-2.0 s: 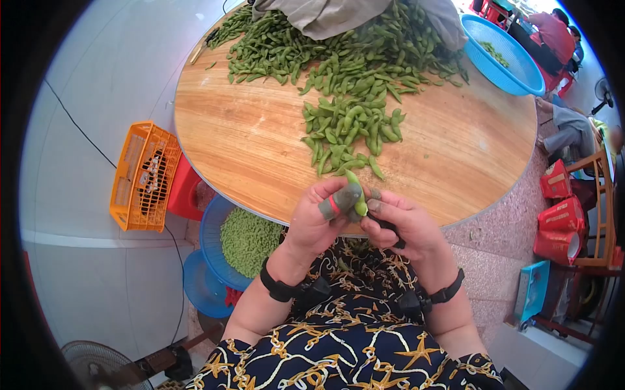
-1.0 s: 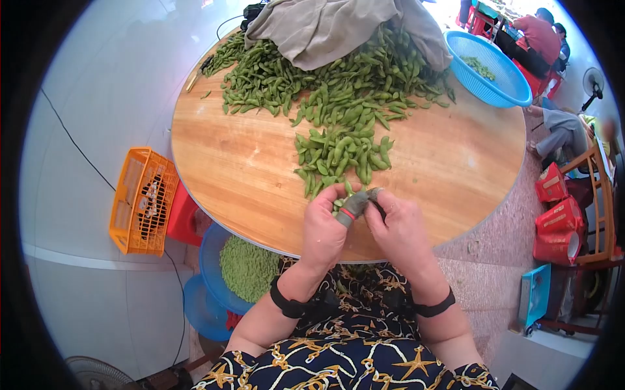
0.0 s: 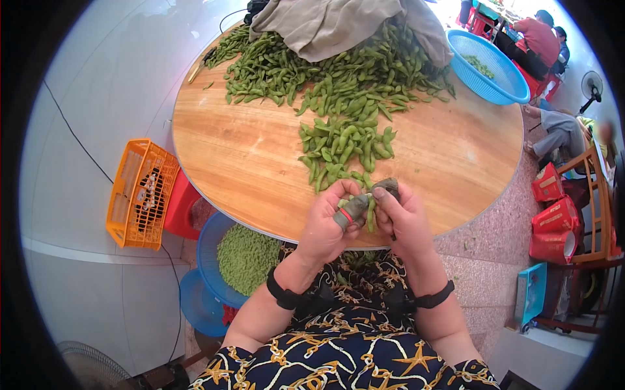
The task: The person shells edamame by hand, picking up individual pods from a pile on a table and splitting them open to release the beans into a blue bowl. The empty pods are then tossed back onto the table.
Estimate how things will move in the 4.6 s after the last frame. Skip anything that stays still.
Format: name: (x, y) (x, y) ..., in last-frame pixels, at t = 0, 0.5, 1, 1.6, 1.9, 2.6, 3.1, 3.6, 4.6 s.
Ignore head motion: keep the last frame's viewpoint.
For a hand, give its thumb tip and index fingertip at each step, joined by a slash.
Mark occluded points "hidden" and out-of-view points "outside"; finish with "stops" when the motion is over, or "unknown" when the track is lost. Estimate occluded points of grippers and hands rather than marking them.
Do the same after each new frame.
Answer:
green edamame pod: (367, 180) (367, 180) (369, 190) (361, 207) (359, 220) (359, 210) (376, 271) hidden hidden
green edamame pod: hidden hidden hidden (351, 184) (351, 184) (351, 184) (351, 184) (364, 193) (349, 211)
left hand: (361, 201)/(359, 195) (355, 217)/(358, 211) (366, 215)/(367, 197) (352, 201)/(356, 194) (352, 209)/(359, 212) (366, 218)/(365, 185) (322, 194)/(324, 186) (342, 205)/(348, 185) (358, 219)/(357, 214)
right hand: (379, 191)/(377, 198) (378, 208)/(377, 211) (376, 191)/(386, 193) (380, 216)/(374, 230) (372, 219)/(369, 230) (367, 202)/(366, 201) (369, 215)/(368, 215) (374, 198)/(371, 195) (361, 221)/(358, 231)

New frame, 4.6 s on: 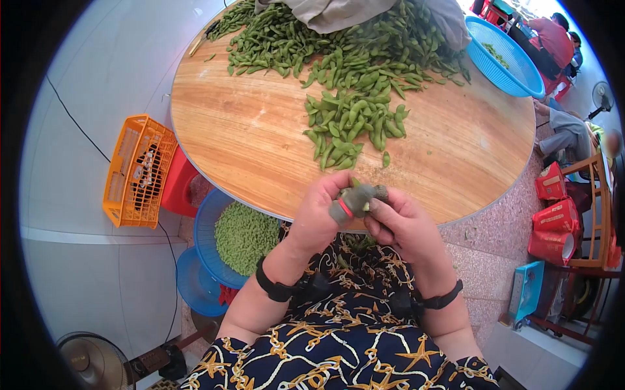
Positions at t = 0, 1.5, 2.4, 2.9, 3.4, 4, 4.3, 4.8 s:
small green edamame pod: (386, 159) (375, 173) (358, 197) (328, 206) hidden hidden hidden hidden
green edamame pod: hidden hidden hidden hidden (369, 156) (361, 174) (366, 179) (363, 182)
left hand: (369, 201)/(368, 195) (348, 179)/(356, 163) (352, 190)/(353, 190) (322, 211)/(325, 207) (365, 222)/(367, 213) (354, 186)/(350, 176) (367, 189)/(365, 178) (372, 193)/(367, 178)
right hand: (371, 203)/(367, 213) (385, 174)/(391, 170) (367, 200)/(366, 220) (360, 252)/(362, 241) (383, 166)/(391, 167) (384, 194)/(377, 212) (382, 193)/(375, 205) (376, 190)/(374, 202)

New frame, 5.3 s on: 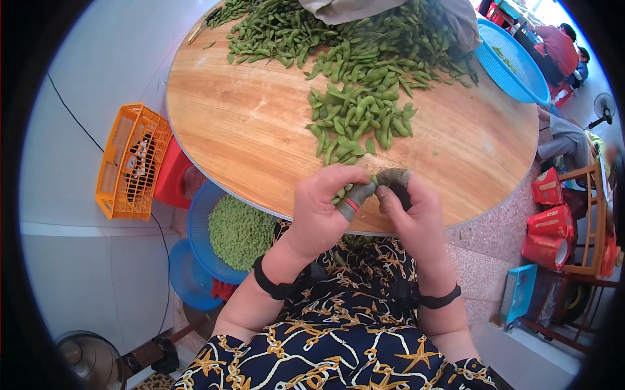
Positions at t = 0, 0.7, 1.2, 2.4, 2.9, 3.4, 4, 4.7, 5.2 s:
green edamame pod: (351, 161) (351, 161) (352, 174) (361, 190) (342, 187) hidden hidden hidden hidden
green edamame pod: hidden hidden hidden hidden hidden (386, 180) (376, 208) (361, 189) (366, 198)
left hand: (366, 190)/(367, 172) (211, 193)/(210, 183) (222, 177)/(224, 158) (370, 197)/(363, 185) (338, 188)/(352, 176) (376, 186)/(385, 172) (371, 191)/(377, 191) (350, 195)/(361, 178) (364, 206)/(359, 198)
right hand: (380, 191)/(379, 187) (373, 184)/(377, 174) (363, 180)/(371, 175) (373, 197)/(370, 210) (390, 150)/(404, 147) (401, 180)/(392, 186) (387, 202)/(380, 214) (394, 169)/(395, 169) (370, 201)/(377, 200)

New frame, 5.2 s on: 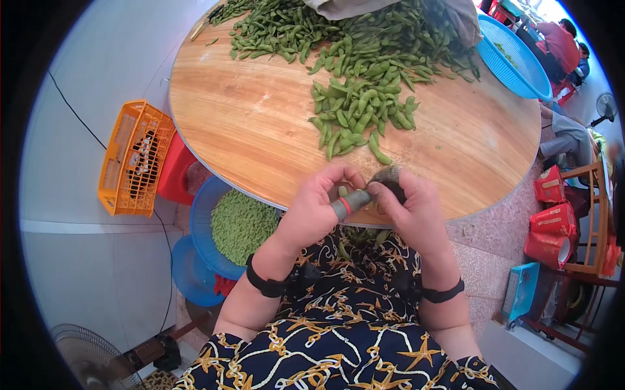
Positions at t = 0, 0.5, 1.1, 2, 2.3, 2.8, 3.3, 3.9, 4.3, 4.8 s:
green edamame pod: (369, 189) (377, 283) hidden hidden hidden hidden hidden hidden hidden hidden
long green edamame pod: (379, 153) (379, 153) (372, 178) (360, 183) (353, 191) (354, 194) (353, 196) hidden hidden hidden
left hand: (366, 197)/(362, 189) (313, 156)/(313, 145) (363, 170)/(366, 163) (374, 200)/(369, 181) (348, 203)/(366, 180) (363, 206)/(360, 160) (336, 189)/(335, 173) (345, 168)/(351, 151) (368, 185)/(375, 168) (359, 169)/(359, 162)
right hand: (373, 192)/(380, 191) (374, 253)/(380, 248) (384, 182)/(377, 198) (378, 195)/(373, 206) (378, 202)/(369, 209) (369, 190)/(366, 186) (373, 178)/(368, 183) (395, 165)/(402, 169) (395, 175)/(404, 177) (409, 162)/(414, 159)

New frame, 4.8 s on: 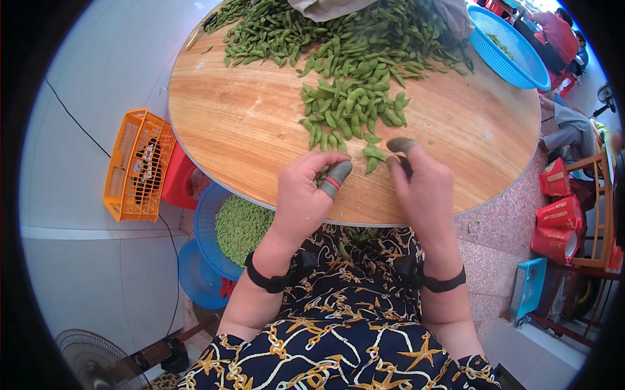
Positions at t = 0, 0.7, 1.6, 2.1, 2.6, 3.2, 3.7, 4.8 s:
green edamame pod: (371, 165) (362, 193) hidden hidden hidden hidden hidden hidden
green edamame pod: (376, 153) (376, 153) (348, 179) (349, 186) (353, 210) (356, 185) hidden hidden
green edamame pod: hidden hidden hidden hidden hidden hidden (339, 150) (369, 165)
left hand: (346, 168)/(346, 161) (350, 181)/(355, 178) (344, 186)/(352, 169) (342, 177)/(339, 173) (344, 198)/(355, 195) (354, 196)/(356, 178) (289, 161)/(290, 140) (362, 173)/(362, 162)
right hand: (397, 159)/(403, 155) (373, 196)/(370, 204) (370, 192)/(365, 200) (366, 197)/(362, 212) (365, 208)/(365, 221) (374, 194)/(371, 207) (345, 153)/(356, 148) (376, 175)/(374, 182)

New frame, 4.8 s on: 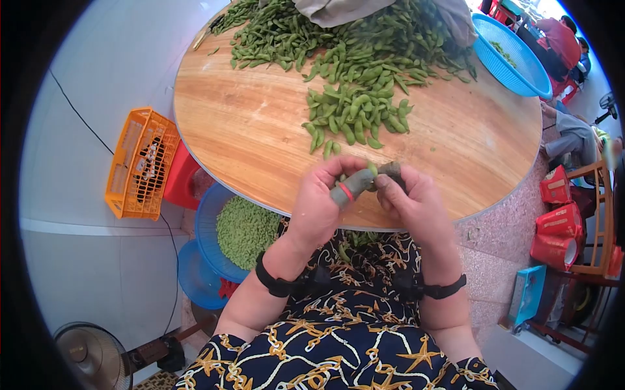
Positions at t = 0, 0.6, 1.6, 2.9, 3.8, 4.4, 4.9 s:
green edamame pod: (372, 171) (365, 198) (353, 222) hidden hidden hidden hidden
green edamame pod: hidden hidden (377, 180) (343, 176) (341, 203) (304, 179) (357, 158)
green edamame pod: (336, 147) (336, 147) (336, 147) (336, 147) (336, 147) (336, 147) (388, 163)
left hand: (365, 178)/(365, 168) (356, 184)/(358, 180) (346, 214)/(360, 198) (327, 180)/(329, 161) (326, 195)/(333, 189) (299, 180)/(306, 160) (349, 172)/(360, 157)
right hand: (378, 181)/(377, 188) (371, 198)/(369, 214) (386, 189)/(394, 187) (350, 185)/(363, 181) (352, 197)/(348, 213) (349, 156)/(348, 150) (397, 180)/(403, 177)

